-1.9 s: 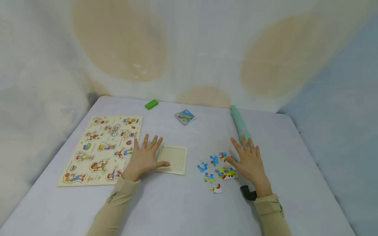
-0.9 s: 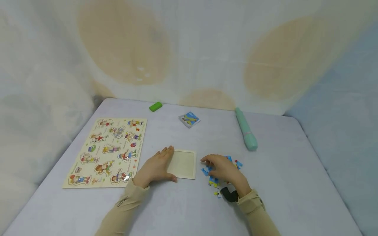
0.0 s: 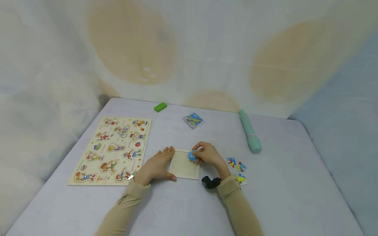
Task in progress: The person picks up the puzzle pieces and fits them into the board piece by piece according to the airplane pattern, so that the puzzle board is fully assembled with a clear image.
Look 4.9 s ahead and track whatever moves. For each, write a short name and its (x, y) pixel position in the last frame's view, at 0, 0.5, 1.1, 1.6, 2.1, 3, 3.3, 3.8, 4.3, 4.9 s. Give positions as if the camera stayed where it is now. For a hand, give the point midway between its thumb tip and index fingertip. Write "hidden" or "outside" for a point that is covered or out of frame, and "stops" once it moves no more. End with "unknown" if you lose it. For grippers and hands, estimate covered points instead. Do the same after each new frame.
blue sky corner puzzle piece: (193, 157) (179, 157) stops
blue puzzle piece with cloud: (224, 167) (224, 167) (224, 167) (224, 167) (224, 167) (216, 165) (212, 161) (210, 155) (195, 151) (185, 156)
right hand: (193, 152) (181, 153) (180, 152) (191, 145) (224, 153) (219, 166) (215, 160) (213, 152) (198, 148) (189, 152)

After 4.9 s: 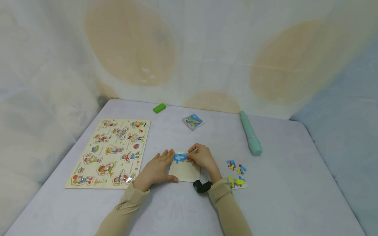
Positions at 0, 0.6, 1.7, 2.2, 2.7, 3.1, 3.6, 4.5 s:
airplane tail corner puzzle piece: (231, 165) (231, 165) (231, 164) (232, 163) (228, 158) (216, 157) (198, 157) (193, 159)
right hand: (189, 154) (189, 154) (230, 154) (231, 163) (228, 157) (217, 154) (199, 154) (194, 155)

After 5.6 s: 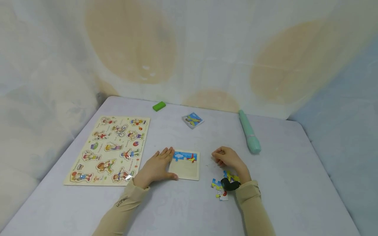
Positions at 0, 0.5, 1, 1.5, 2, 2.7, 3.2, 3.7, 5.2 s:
airplane fuselage puzzle piece: (227, 174) (227, 174) (226, 172) (226, 167) (218, 161) (188, 165) stops
right hand: (214, 154) (226, 164) (227, 171) (226, 165) (219, 159) (190, 161) (187, 161) (189, 161) (215, 178)

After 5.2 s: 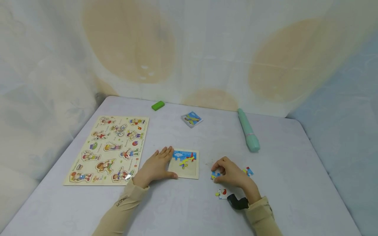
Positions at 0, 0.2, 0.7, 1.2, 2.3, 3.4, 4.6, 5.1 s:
blue and yellow edge puzzle piece: (216, 176) (216, 171) (204, 159) (182, 160) (176, 162) stops
yellow wing puzzle piece: (234, 178) (234, 178) (234, 178) (234, 178) (234, 178) (234, 178) (228, 173) (203, 163)
right hand: (214, 176) (215, 172) (204, 158) (184, 154) (178, 159) (226, 160) (227, 172) (203, 162)

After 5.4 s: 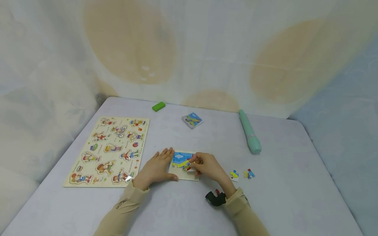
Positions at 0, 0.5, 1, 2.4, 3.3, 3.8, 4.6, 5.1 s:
yellow wing puzzle piece: (190, 167) (184, 172) stops
white puzzle piece with red nose: (217, 193) (217, 193) (217, 193) (217, 193) (217, 193) (232, 197) (225, 172) (197, 161)
right hand: (191, 165) (185, 169) (184, 170) (198, 171) (229, 187) (230, 196) (222, 170) (197, 158)

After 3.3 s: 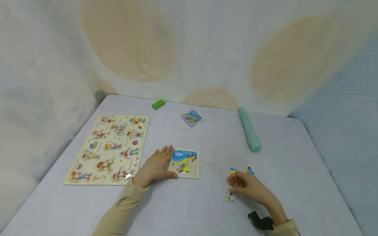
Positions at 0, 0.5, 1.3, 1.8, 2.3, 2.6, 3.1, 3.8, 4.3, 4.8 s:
white puzzle piece with red nose: (230, 195) (232, 196) (225, 170) (197, 159) (181, 165) (178, 167) (176, 170) stops
right hand: (229, 185) (229, 194) (222, 168) (197, 156) (181, 160) (177, 165) (178, 168) (179, 168) (190, 161) (223, 158)

